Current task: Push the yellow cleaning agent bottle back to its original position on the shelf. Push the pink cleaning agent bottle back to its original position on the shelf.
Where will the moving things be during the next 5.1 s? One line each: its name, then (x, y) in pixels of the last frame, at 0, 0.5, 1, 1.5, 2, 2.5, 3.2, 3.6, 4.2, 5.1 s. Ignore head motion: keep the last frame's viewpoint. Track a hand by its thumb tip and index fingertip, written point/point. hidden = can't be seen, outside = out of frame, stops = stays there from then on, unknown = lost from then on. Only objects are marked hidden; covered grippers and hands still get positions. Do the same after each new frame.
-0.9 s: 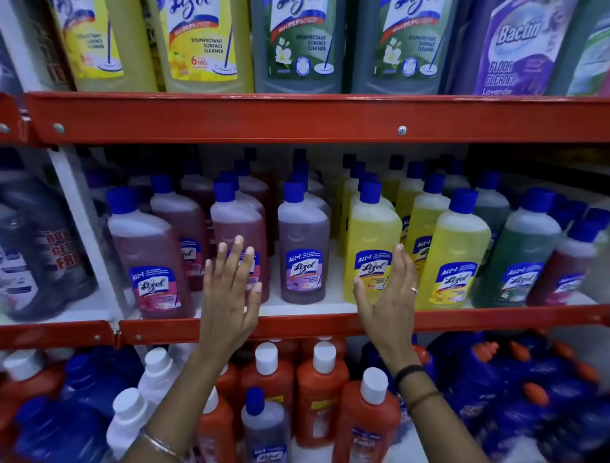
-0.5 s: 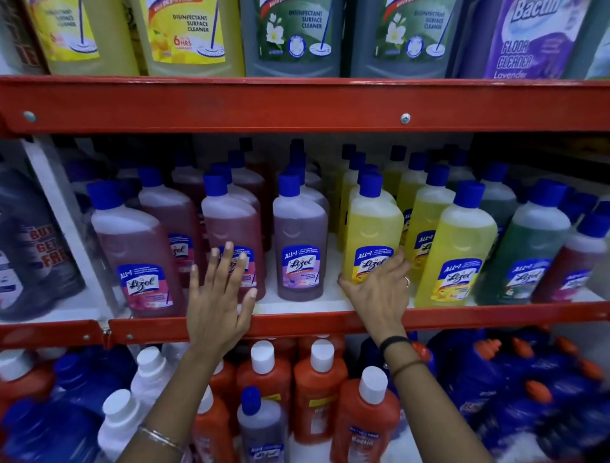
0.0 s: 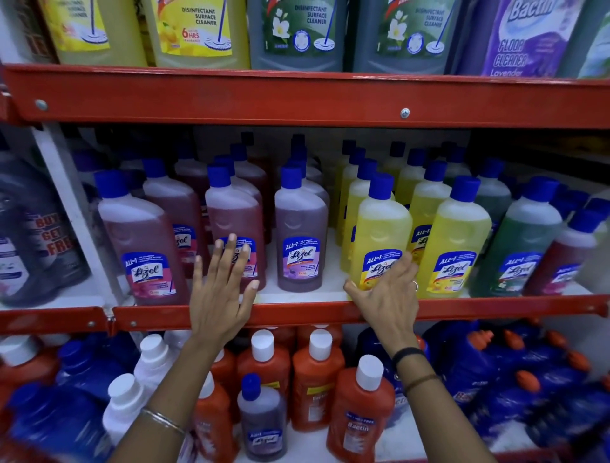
pink Lizol bottle with blue cap: (235, 232) (235, 232) (235, 232) (235, 232) (235, 232) (238, 232) (229, 244) stops
left hand: (254, 280)/(245, 242) (226, 294)/(220, 257) (234, 298)/(229, 259) (233, 298)/(227, 261) (214, 335)/(202, 293) (194, 348)/(187, 299) (211, 337)/(186, 289) (221, 306)/(203, 265) (217, 302)/(214, 275) (302, 300)/(293, 268)
right hand: (348, 282)/(405, 252) (311, 289)/(350, 266) (272, 272)/(327, 243) (276, 287)/(335, 253) (226, 294)/(258, 260) (207, 261)/(269, 234) (205, 273)/(264, 253) (249, 278)/(239, 269) (302, 297)/(301, 274) (379, 286)/(368, 263)

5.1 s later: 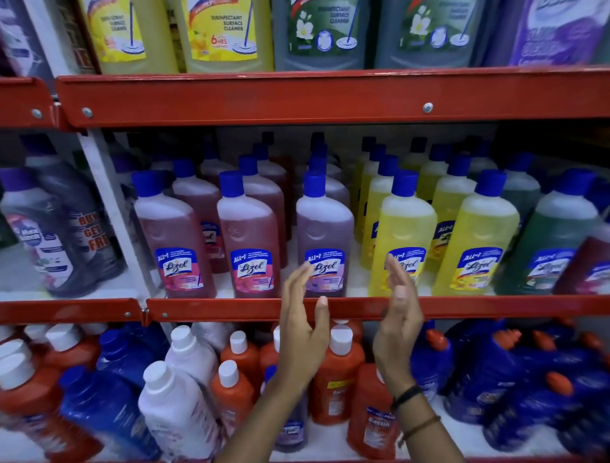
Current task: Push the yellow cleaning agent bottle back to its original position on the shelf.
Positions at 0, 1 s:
left hand: (323, 294)/(314, 264) (387, 302)/(372, 257)
right hand: (400, 281)/(389, 258) (457, 261)/(424, 251)

